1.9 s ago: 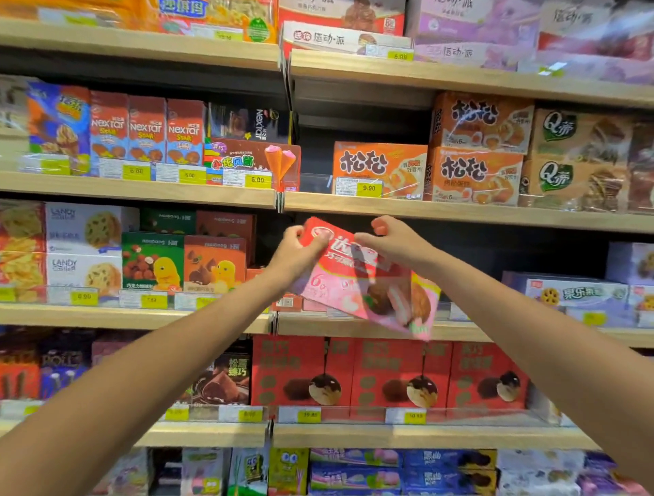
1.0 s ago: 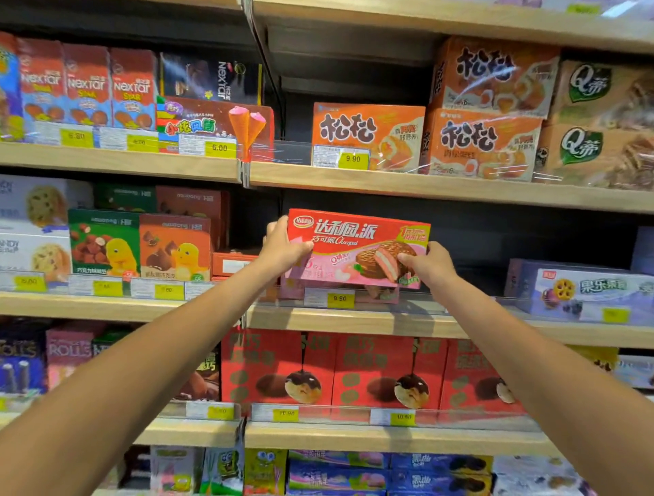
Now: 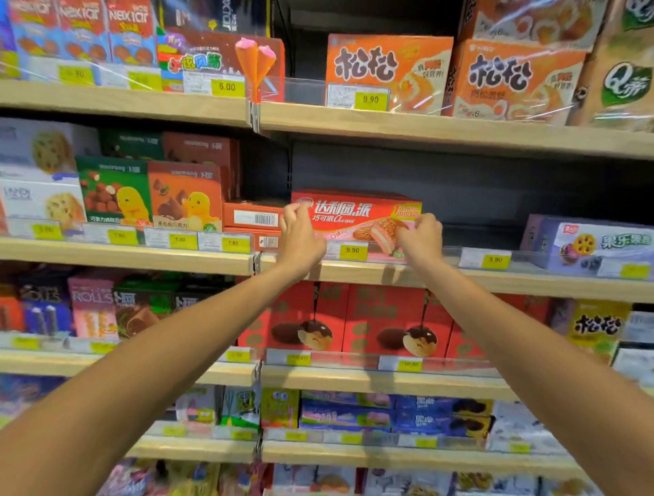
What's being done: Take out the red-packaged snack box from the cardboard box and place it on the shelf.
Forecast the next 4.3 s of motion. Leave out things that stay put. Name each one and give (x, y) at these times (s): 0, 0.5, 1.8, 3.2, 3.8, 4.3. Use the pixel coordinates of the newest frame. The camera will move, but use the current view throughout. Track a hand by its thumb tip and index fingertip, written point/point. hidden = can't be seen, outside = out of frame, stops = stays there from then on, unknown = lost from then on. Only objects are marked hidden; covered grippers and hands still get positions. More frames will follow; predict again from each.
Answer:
red and pink Chocopie box: (356, 227) (358, 207) stops
red and pink Chocopie box: hidden outside outside outside (308, 434) (357, 275)
left hand: (317, 237)/(309, 207) (327, 353)/(331, 350) outside outside (262, 379)/(257, 386) (293, 236)/(279, 240)
right hand: (401, 232)/(410, 225) (343, 364)/(335, 360) outside outside (365, 394)/(372, 405) (422, 233)/(420, 251)

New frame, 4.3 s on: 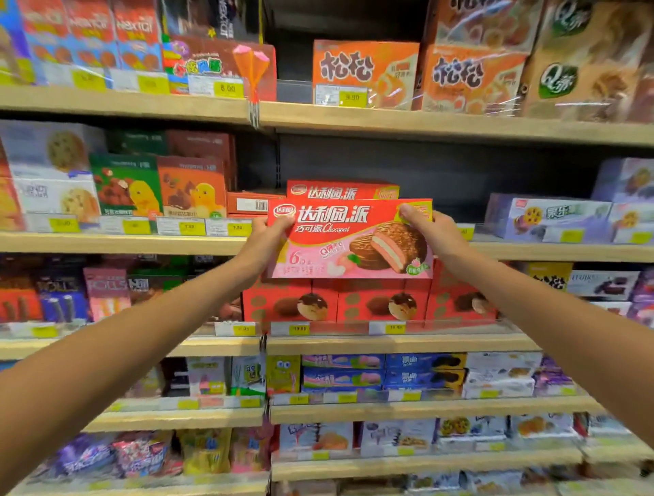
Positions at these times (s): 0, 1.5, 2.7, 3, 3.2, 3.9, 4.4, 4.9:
red and pink Chocopie box: (350, 239) (345, 207) stops
left hand: (297, 213)/(282, 220) (303, 198)/(290, 182) (318, 280)/(321, 270) (315, 348)/(306, 331) (314, 403)/(303, 383) outside outside outside
right hand: (399, 207)/(398, 223) (378, 192)/(386, 189) (355, 276)/(355, 261) (344, 353)/(346, 346) (341, 405)/(340, 406) outside outside outside

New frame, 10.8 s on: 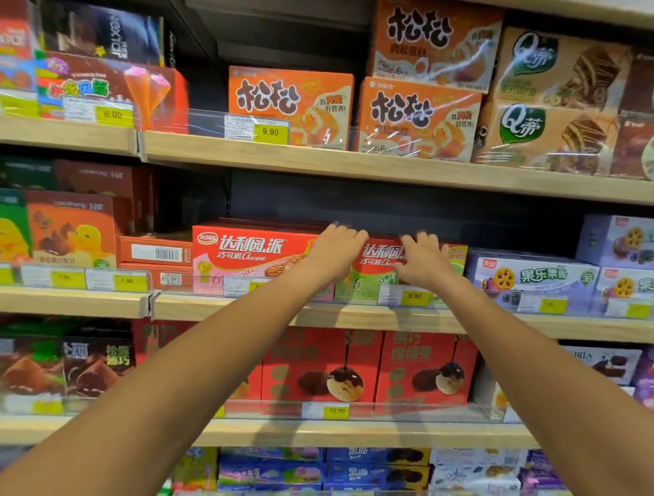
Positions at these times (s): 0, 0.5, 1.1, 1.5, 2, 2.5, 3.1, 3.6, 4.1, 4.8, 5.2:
red and green Chocopie box: (396, 271) (402, 272) (404, 274) (407, 291) stops
left hand: (344, 253)/(365, 229) (349, 261)/(363, 228) (339, 273)/(353, 236) (312, 344)/(328, 340) outside outside outside outside outside outside outside
right hand: (394, 263)/(402, 238) (405, 264)/(409, 236) (398, 269)/(406, 240) (368, 331)/(354, 332) outside outside outside outside outside outside outside

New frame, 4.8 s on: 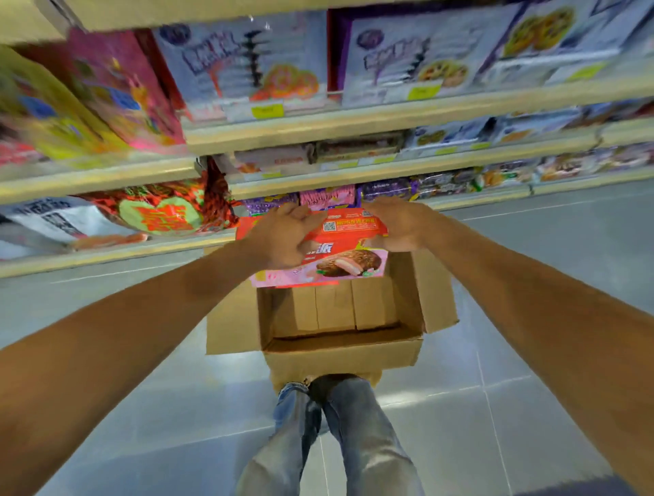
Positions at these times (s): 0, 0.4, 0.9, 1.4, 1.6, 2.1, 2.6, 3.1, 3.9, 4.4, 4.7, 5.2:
red and pink Chocopie box: (315, 248) (337, 31) hidden hidden hidden hidden hidden hidden hidden hidden hidden hidden
left hand: (315, 240)/(323, 209) outside unknown
right hand: (362, 242)/(360, 202) outside unknown

